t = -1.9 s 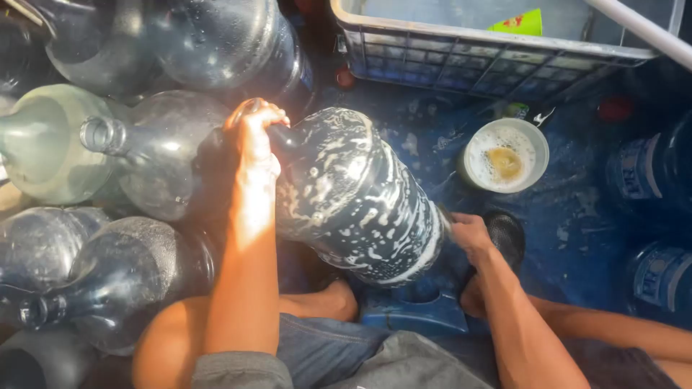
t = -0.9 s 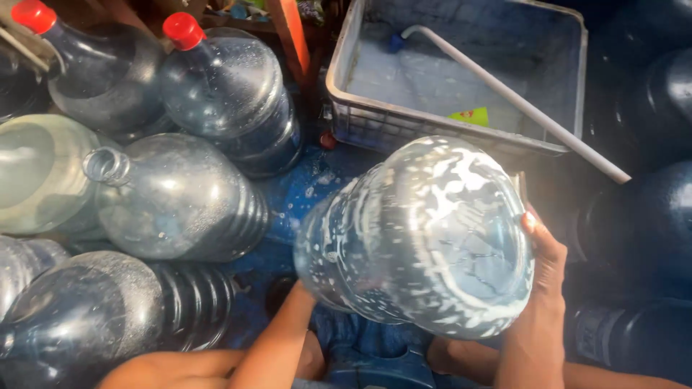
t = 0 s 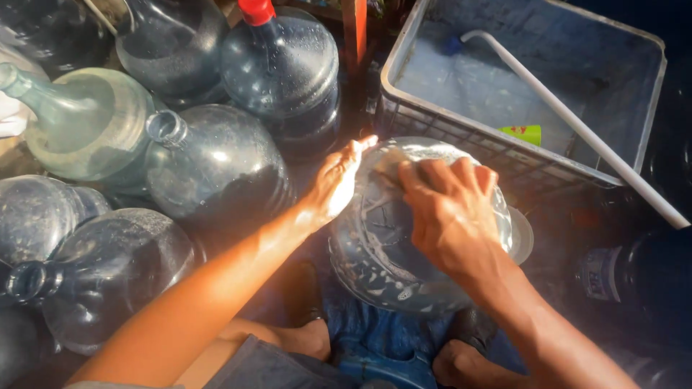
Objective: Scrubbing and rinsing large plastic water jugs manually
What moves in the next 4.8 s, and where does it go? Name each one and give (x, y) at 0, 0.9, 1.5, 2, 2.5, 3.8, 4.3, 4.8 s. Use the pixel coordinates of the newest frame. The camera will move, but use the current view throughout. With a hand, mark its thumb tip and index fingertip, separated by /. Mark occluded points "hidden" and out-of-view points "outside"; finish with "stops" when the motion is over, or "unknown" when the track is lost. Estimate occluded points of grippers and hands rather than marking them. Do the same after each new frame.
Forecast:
large clear soapy water jug: (411, 229) (413, 223) (410, 227) (408, 222) (409, 224) (407, 217) (406, 212) (402, 212)
small brown scrubbing sponge: (391, 171) (399, 168) (404, 192) (400, 183) (354, 253) (423, 217) (466, 178) (405, 235)
left hand: (358, 142)/(381, 138) (366, 184)/(367, 166) (366, 188)/(347, 179) (359, 178)/(359, 151) (346, 173)/(362, 155) (343, 171)/(355, 152) (340, 168)/(356, 153) (333, 176)/(347, 156)
right hand: (408, 195)/(399, 171) (444, 185)/(405, 166) (466, 198)/(411, 191) (462, 208)/(407, 177) (417, 263)/(359, 246) (499, 204)/(433, 210) (532, 191)/(471, 175) (484, 234)/(409, 233)

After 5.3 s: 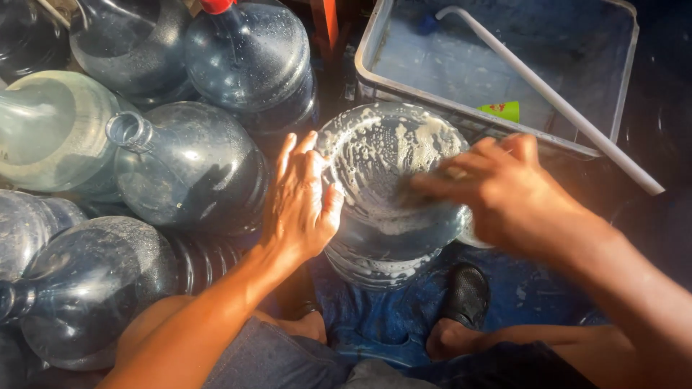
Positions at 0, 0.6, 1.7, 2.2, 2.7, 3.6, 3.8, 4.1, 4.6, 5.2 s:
large clear soapy water jug: (389, 194) (384, 194) (382, 198) (376, 197) (359, 195) (346, 190) (346, 191) (348, 191) (351, 190) (355, 192)
small brown scrubbing sponge: (410, 192) (392, 207) (416, 187) (366, 217) (396, 172) (368, 228) (395, 179) (418, 173) (368, 217) (417, 136)
left hand: (333, 186)/(326, 161) (350, 191)/(344, 160) (355, 199)/(355, 162) (350, 193)/(353, 158) (353, 189)/(343, 152) (352, 169)/(338, 144) (350, 171)/(335, 145) (349, 172)/(335, 147) (355, 176)/(341, 148) (355, 181)/(341, 151)
right hand: (488, 190)/(412, 181) (471, 225)/(397, 195) (482, 208)/(410, 185) (442, 240)/(371, 207) (447, 194)/(400, 161) (411, 220)/(370, 230) (431, 195)/(398, 174) (438, 188)/(422, 170) (413, 219)/(372, 213) (447, 168)/(423, 133)

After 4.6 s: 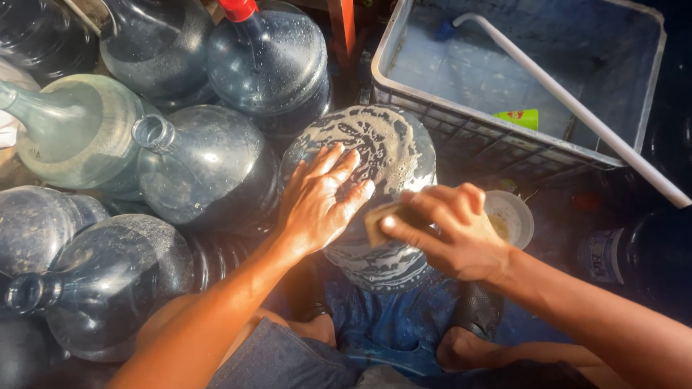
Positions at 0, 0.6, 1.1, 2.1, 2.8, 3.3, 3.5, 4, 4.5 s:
large clear soapy water jug: (365, 197) (369, 198) (380, 202) (365, 204) (366, 193) (361, 202) (357, 202) (350, 204) (357, 198)
small brown scrubbing sponge: (382, 224) (433, 144) (395, 195) (418, 208) (380, 228) (437, 165) (375, 224) (425, 195) (354, 252)
left hand: (370, 183)/(356, 155) (370, 188)/(356, 157) (382, 210)/(378, 167) (386, 192)/(380, 150) (372, 175)/(362, 138) (381, 168)/(353, 146) (368, 158)/(340, 165) (382, 132)/(352, 115) (381, 130)/(356, 114)
right hand: (427, 227)/(385, 220) (462, 177)/(439, 141) (460, 205)/(395, 183) (424, 267)/(427, 216) (436, 202)/(448, 174) (446, 203)/(444, 170) (394, 237)/(375, 232) (420, 221)/(435, 193) (375, 266)/(354, 260)

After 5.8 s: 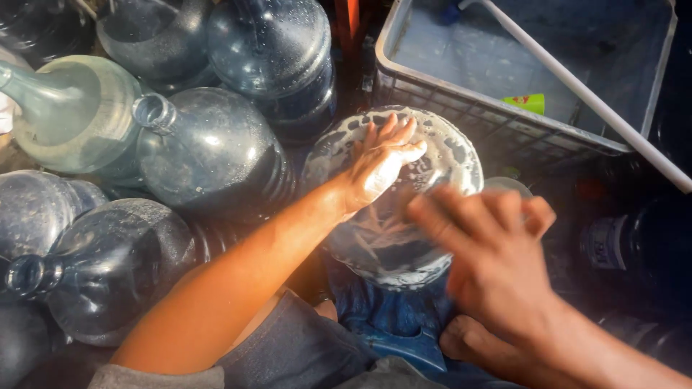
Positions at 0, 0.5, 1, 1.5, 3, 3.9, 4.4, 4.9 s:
large clear soapy water jug: (391, 197) (374, 192) (381, 191) (381, 193) (386, 185) (386, 188) stops
small brown scrubbing sponge: (409, 205) (449, 167) (395, 204) (452, 137) (412, 200) (434, 159) (407, 172) (472, 180)
left hand: (422, 146)/(413, 119) (405, 151)/(394, 119) (408, 167)/(427, 138) (390, 165)/(405, 133) (403, 156)/(410, 163) (391, 164)/(402, 169) (400, 171)/(407, 142) (395, 159)/(405, 152)
right hand: (455, 241)/(416, 208) (465, 200)/(454, 171) (454, 229)/(397, 202) (469, 171)/(461, 131) (429, 216)/(414, 200) (471, 192)/(438, 162) (448, 216)/(414, 180) (462, 206)/(479, 180)

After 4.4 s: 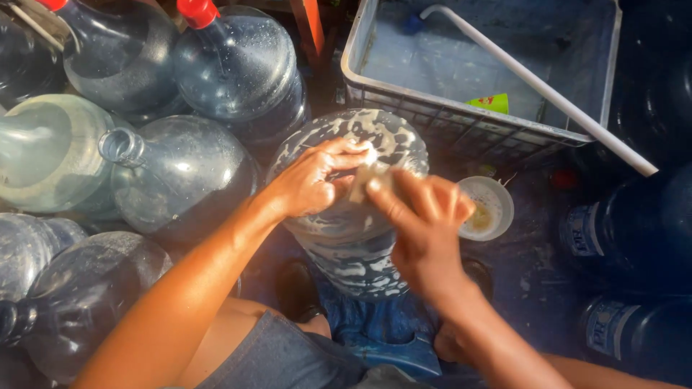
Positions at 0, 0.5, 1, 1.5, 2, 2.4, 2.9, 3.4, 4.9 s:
large clear soapy water jug: (351, 202) (350, 202) (349, 197) (348, 203) (350, 202) (348, 202) (346, 200) (347, 202) (367, 212)
small brown scrubbing sponge: (368, 183) (431, 185) (352, 242) (411, 207) (404, 199) (386, 209) (381, 232) (419, 188) (371, 209)
left hand: (363, 182)/(370, 153) (358, 171)/(368, 162) (355, 170)/(365, 161) (356, 179)/(368, 169) (358, 181)/(371, 174) (353, 176)/(361, 179) (348, 173)/(354, 181) (348, 178)/(351, 184) (353, 190)/(365, 176)
right hand: (412, 221)/(373, 190) (425, 210)/(437, 185) (370, 259)/(345, 251) (421, 226)/(409, 199) (429, 228)/(407, 196) (407, 230)/(389, 213) (400, 241)/(381, 232) (432, 216)/(427, 185) (433, 244)/(378, 203)

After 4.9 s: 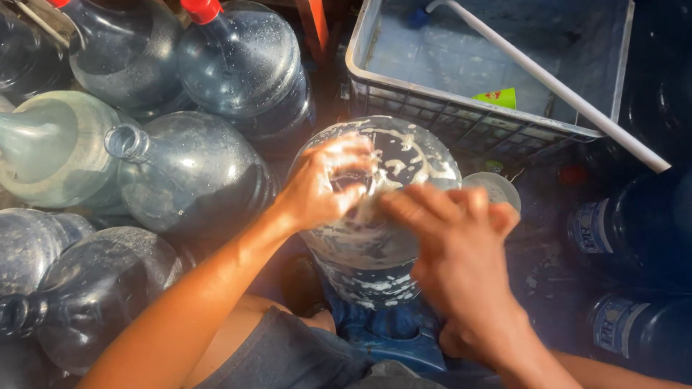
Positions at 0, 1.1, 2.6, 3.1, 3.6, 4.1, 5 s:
large clear soapy water jug: (373, 209) (358, 202) (357, 206) (356, 209) (366, 213) (361, 211) (355, 204)
small brown scrubbing sponge: (377, 205) (443, 194) (399, 212) (387, 205) (427, 167) (398, 249) (380, 237)
left hand: (359, 187)/(372, 172) (355, 164)/(369, 154) (358, 179)/(374, 170) (360, 181)/(374, 171) (371, 192)/(384, 187) (371, 185)/(375, 153) (374, 170)/(373, 146)
right hand: (440, 242)/(384, 200) (439, 217)/(449, 189) (437, 225)/(392, 224) (426, 229)/(381, 213) (467, 197)/(426, 157) (414, 264)/(402, 254) (387, 253)/(376, 245)

